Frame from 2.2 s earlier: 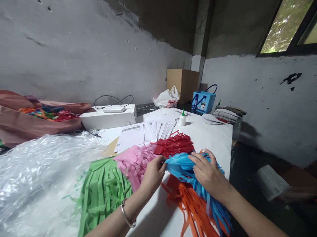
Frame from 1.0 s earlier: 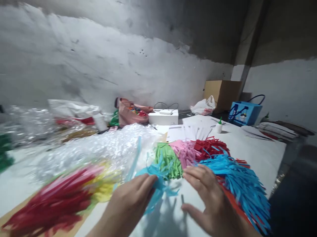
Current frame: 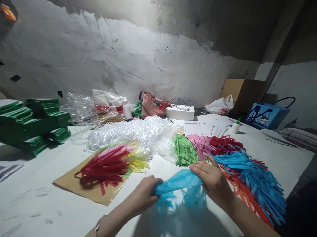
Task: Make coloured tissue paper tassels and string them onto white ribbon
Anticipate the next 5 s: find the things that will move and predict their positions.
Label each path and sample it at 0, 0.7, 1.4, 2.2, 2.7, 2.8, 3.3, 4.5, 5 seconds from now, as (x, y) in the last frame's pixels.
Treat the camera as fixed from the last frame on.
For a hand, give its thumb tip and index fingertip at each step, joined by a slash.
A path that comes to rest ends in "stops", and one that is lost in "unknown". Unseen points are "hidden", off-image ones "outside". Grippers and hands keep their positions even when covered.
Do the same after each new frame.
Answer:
blue fringed tissue paper sheet: (179, 181) (167, 210) (169, 211) (168, 212) (166, 205) stops
left hand: (156, 197)/(165, 193) outside/(161, 222) outside/(163, 232) (153, 236)/(162, 227) (154, 206)/(150, 219) (154, 203)/(150, 215) (154, 201)/(153, 210) (156, 207)/(156, 219) (156, 201)/(153, 213)
right hand: (204, 172)/(190, 170) (180, 224)/(172, 210) (182, 219)/(180, 229) (179, 219)/(178, 227) (175, 196)/(178, 205) (175, 193)/(178, 203) (175, 208)/(169, 208) (182, 198)/(183, 208) (181, 199)/(177, 205)

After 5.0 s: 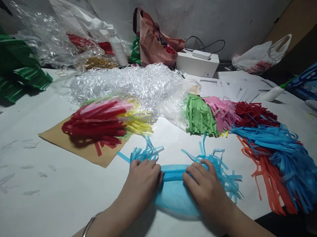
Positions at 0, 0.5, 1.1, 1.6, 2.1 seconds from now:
left hand: (159, 169)/(156, 178) (167, 178)/(169, 183) (158, 172)/(158, 177) (164, 177)/(168, 180) (163, 179)/(165, 182)
right hand: (191, 175)/(185, 179) (184, 180)/(183, 188) (194, 167)/(194, 173) (179, 175)/(181, 184) (186, 181)/(184, 187)

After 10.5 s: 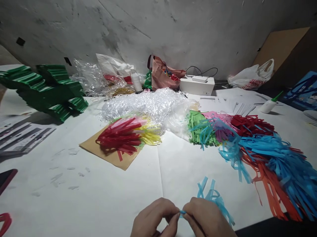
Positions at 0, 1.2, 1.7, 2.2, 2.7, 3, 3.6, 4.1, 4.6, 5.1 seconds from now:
blue fringed tissue paper sheet: (183, 213) hidden (122, 135) stops
blue fringed tissue paper sheet: (225, 134) (225, 134) (225, 134) (233, 127) (239, 162) (228, 163) (188, 181) (187, 175) (188, 171) (183, 173)

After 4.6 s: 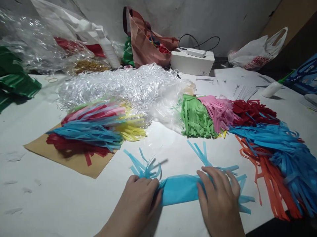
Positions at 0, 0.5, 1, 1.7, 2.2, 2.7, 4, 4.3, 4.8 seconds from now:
blue fringed tissue paper sheet: (179, 189) (173, 190) (177, 189) (180, 198) (180, 198) (180, 196) (181, 207) (181, 206) (175, 209)
left hand: (158, 187)/(155, 200) (158, 187)/(156, 198) (160, 224)/(182, 213) (158, 206)/(167, 208) (156, 202)/(162, 207) (159, 195)/(161, 200) (161, 216)/(166, 223) (158, 206)/(165, 210) (164, 211)/(173, 216)
right hand: (200, 184)/(196, 175) (184, 204)/(177, 200) (191, 208)/(180, 205) (203, 200)/(197, 203) (206, 202)/(197, 206) (203, 190)/(201, 198) (205, 204)/(198, 208) (203, 195)/(199, 201) (184, 207)/(182, 216)

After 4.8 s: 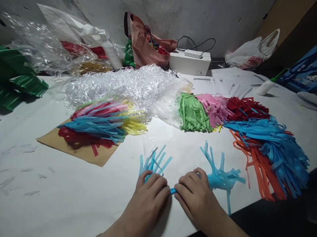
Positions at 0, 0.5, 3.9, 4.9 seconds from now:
blue fringed tissue paper sheet: (173, 191) (177, 189) hidden (179, 206)
left hand: (163, 191)/(171, 197) (160, 190)/(165, 196) (177, 109)/(174, 111) (176, 205)/(174, 183)
right hand: (180, 189)/(178, 196) (199, 185)/(192, 189) unknown

